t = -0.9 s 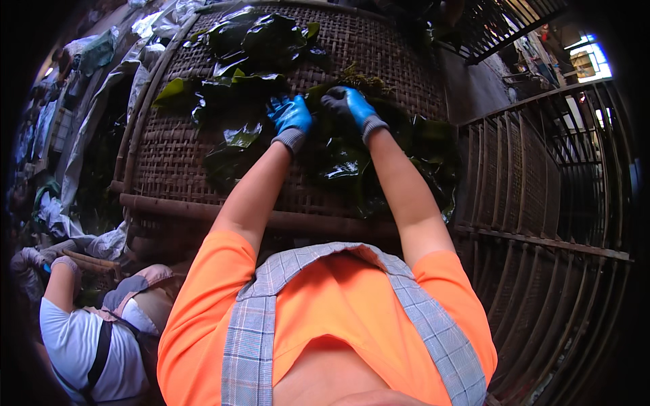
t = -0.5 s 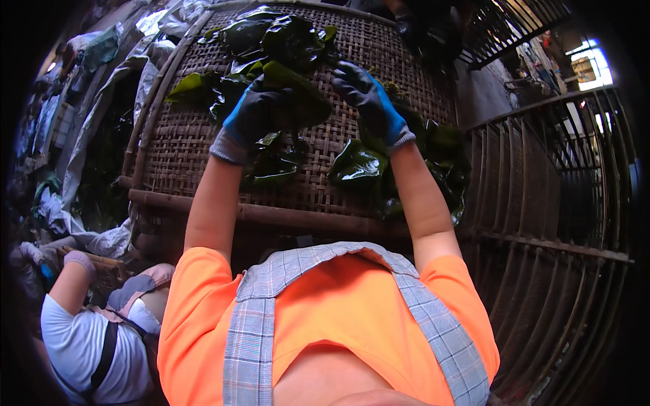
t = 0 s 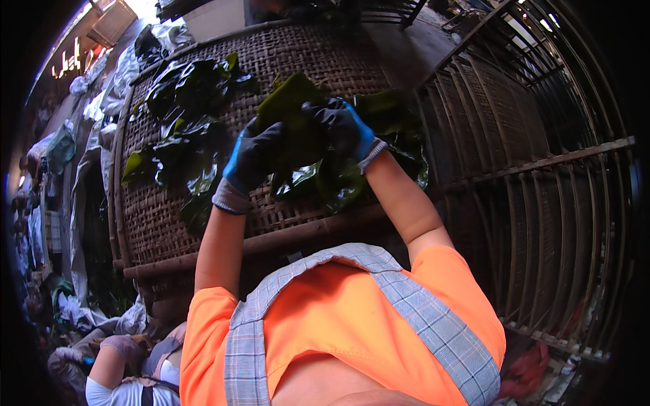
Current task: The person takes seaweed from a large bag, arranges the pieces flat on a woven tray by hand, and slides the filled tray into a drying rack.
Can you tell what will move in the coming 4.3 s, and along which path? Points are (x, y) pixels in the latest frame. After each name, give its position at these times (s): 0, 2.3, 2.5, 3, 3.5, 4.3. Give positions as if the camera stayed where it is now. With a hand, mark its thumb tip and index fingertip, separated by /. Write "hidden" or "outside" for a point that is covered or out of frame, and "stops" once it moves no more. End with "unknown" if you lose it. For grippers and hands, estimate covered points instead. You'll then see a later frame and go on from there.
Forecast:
dark green seaweed piece: (295, 120) (286, 138) stops
glossy green seaweed sheet: hidden (164, 177) (159, 196) (159, 174) (232, 187) (235, 203)
left hand: (282, 124)/(288, 114) (151, 191)/(147, 178) (145, 198)/(135, 181) (146, 187)/(141, 161) (203, 198)/(214, 184) (201, 180)/(212, 177)
right hand: (309, 109)/(299, 108) (214, 165)/(198, 149) (230, 171)/(226, 155) (202, 186)/(179, 189) (244, 172)/(239, 146) (287, 184)/(294, 165)

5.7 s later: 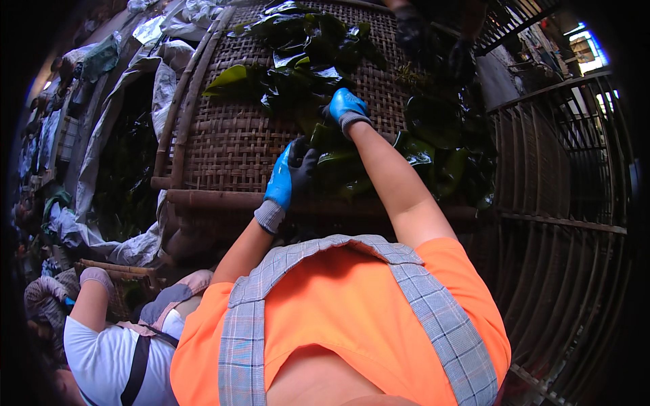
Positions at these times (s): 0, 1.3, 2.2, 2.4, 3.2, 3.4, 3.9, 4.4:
narrow olive seaweed piece: hidden (314, 84) (318, 111) (331, 116) (382, 99) (373, 97) hidden hidden
ragged green seaweed sheet: hidden hidden hidden hidden hidden hidden (279, 88) (251, 76)
left hand: (316, 152)/(309, 138) (325, 119)/(313, 105) (283, 110)/(304, 94) (312, 130)/(320, 106) (387, 80)/(387, 77) (365, 80)/(356, 71) (275, 120)/(280, 112) (246, 100)/(250, 75)
right hand: (320, 108)/(337, 103) (333, 79)/(327, 67) (337, 80)/(319, 73) (344, 95)/(326, 86) (400, 76)/(392, 75) (398, 75)/(397, 77) (306, 73)/(293, 64) (277, 62)/(270, 54)

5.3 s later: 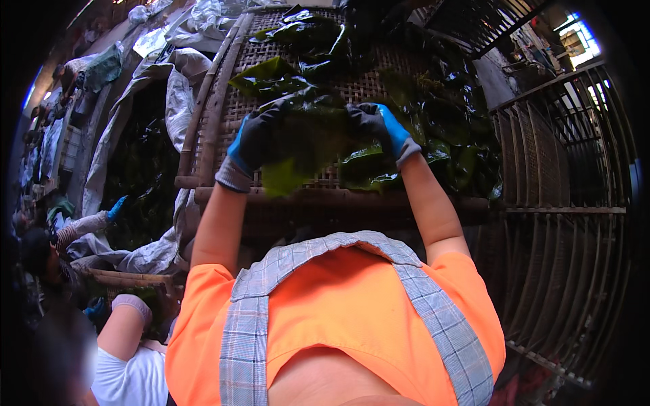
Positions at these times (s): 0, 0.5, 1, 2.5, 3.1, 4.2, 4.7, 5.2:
ragged green seaweed sheet: (303, 140) (334, 126) (311, 158) stops
broad green seaweed sheet: (264, 78) (264, 78) (264, 78) (300, 127) (245, 160) (247, 155) stops
left hand: (286, 121)/(293, 110) (279, 117)/(267, 98) (296, 148)/(288, 141) (243, 146)/(238, 139) (226, 158)/(226, 148) (183, 173)/(164, 176) (177, 167)/(166, 156) (169, 179)/(174, 173)
right hand: (348, 117)/(344, 98) (344, 109)/(332, 102) (308, 110)/(323, 95) (322, 87)/(305, 89) (255, 150)/(266, 123) (278, 86)/(281, 85) (290, 84)/(294, 87) (282, 89)/(282, 87)

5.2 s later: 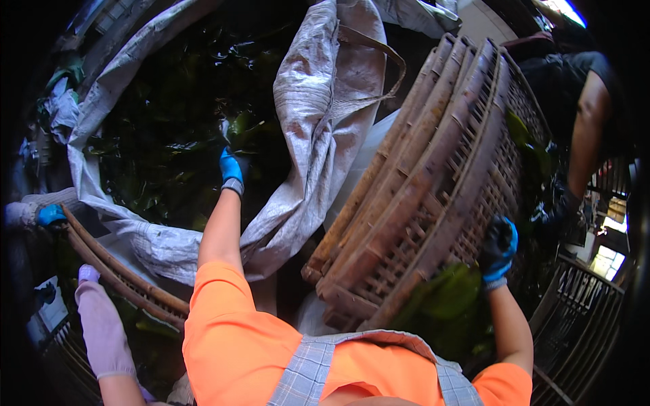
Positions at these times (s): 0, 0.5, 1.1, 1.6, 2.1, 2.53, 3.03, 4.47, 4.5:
bunch of wet seaweed: (239, 134) (528, 156) (502, 207) (501, 227) stops
wide olive seaweed sheet: hidden hidden hidden (563, 238) (511, 276) stops
dark glossy seaweed sheet: hidden hidden hidden hidden hidden (541, 202) (573, 305) (546, 248) (542, 250)
left hand: (234, 143)/(244, 138) (505, 96)/(514, 99) (464, 227)/(481, 218) (535, 270)/(556, 223) (505, 253)/(501, 241) (480, 242)/(480, 224) (565, 280)/(566, 275) (540, 242)/(549, 229) (537, 239)/(548, 227)
right hand: (494, 224)/(495, 221) (517, 214)/(507, 206) (524, 189)/(540, 196) (571, 232)/(569, 222) (525, 251)/(536, 243) (549, 187)/(543, 180) (589, 293)/(595, 282) (550, 231)/(556, 220) (547, 231)/(552, 215)

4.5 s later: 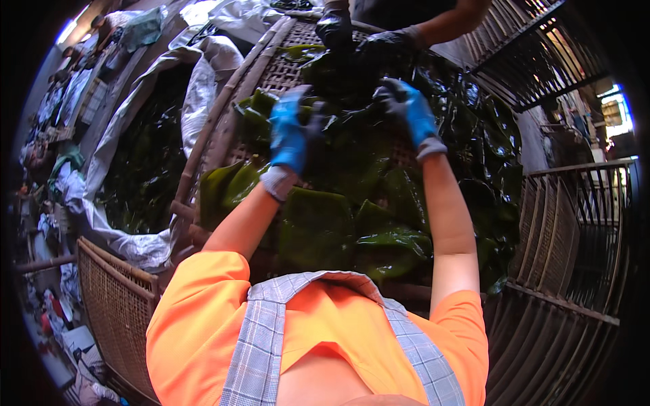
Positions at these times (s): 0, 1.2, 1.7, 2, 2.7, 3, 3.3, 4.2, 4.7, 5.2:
bunch of wet seaweed: (256, 117) (256, 117) (256, 117) (256, 117) (256, 117) (264, 124) (245, 100) (254, 150) (272, 146) (269, 119)
dark glossy seaweed sheet: (353, 110) (424, 130) (408, 123) (409, 122) hidden hidden hidden hidden hidden hidden
left hand: (322, 104)/(313, 85) (405, 138)/(410, 130) (360, 137)/(363, 130) (346, 121)/(351, 121) (236, 108)/(239, 105) (245, 123)/(247, 128) (217, 126)/(227, 124) (245, 157)/(248, 133) (232, 151)/(256, 131) (245, 136)/(253, 112)
right hand: (376, 95)/(383, 79) (446, 137)/(439, 126) (407, 139)/(406, 135) (428, 136)/(438, 127) (386, 134)/(389, 108) (280, 117)/(295, 92) (263, 96)/(263, 88) (312, 135)/(285, 122) (330, 142)/(317, 128) (297, 97)/(286, 94)

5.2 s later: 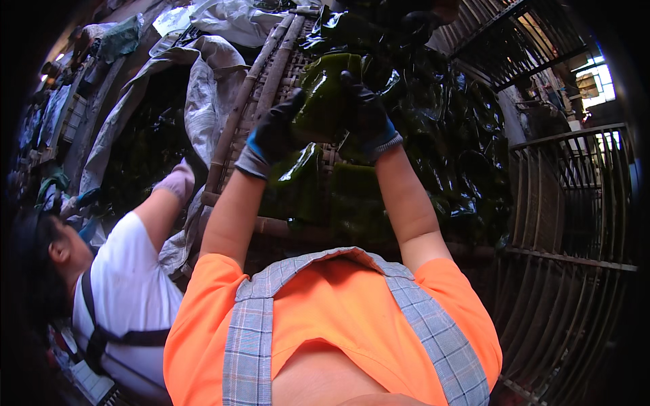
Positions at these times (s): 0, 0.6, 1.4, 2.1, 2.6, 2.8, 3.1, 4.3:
bunch of wet seaweed: (327, 99) (313, 121) stops
folded dark seaweed piece: hidden (350, 68) (302, 120) (327, 108) (345, 88) (334, 85) hidden hidden
dark green seaweed strip: hidden hidden hidden hidden (319, 47) (319, 47) (314, 48) (388, 45)
left hand: (301, 113)/(303, 94) (281, 111)/(271, 104) (301, 116)/(302, 103) (322, 106)/(329, 98) (290, 113)/(289, 101) (270, 120)/(272, 110) (221, 145)/(225, 134) (200, 163)/(207, 153)
right hand: (346, 83)/(335, 80) (350, 72)/(374, 65) (306, 117)/(292, 108) (344, 104)/(337, 96) (345, 80)/(355, 80) (343, 81)/(352, 79) (329, 54)/(325, 45) (394, 45)/(393, 40)

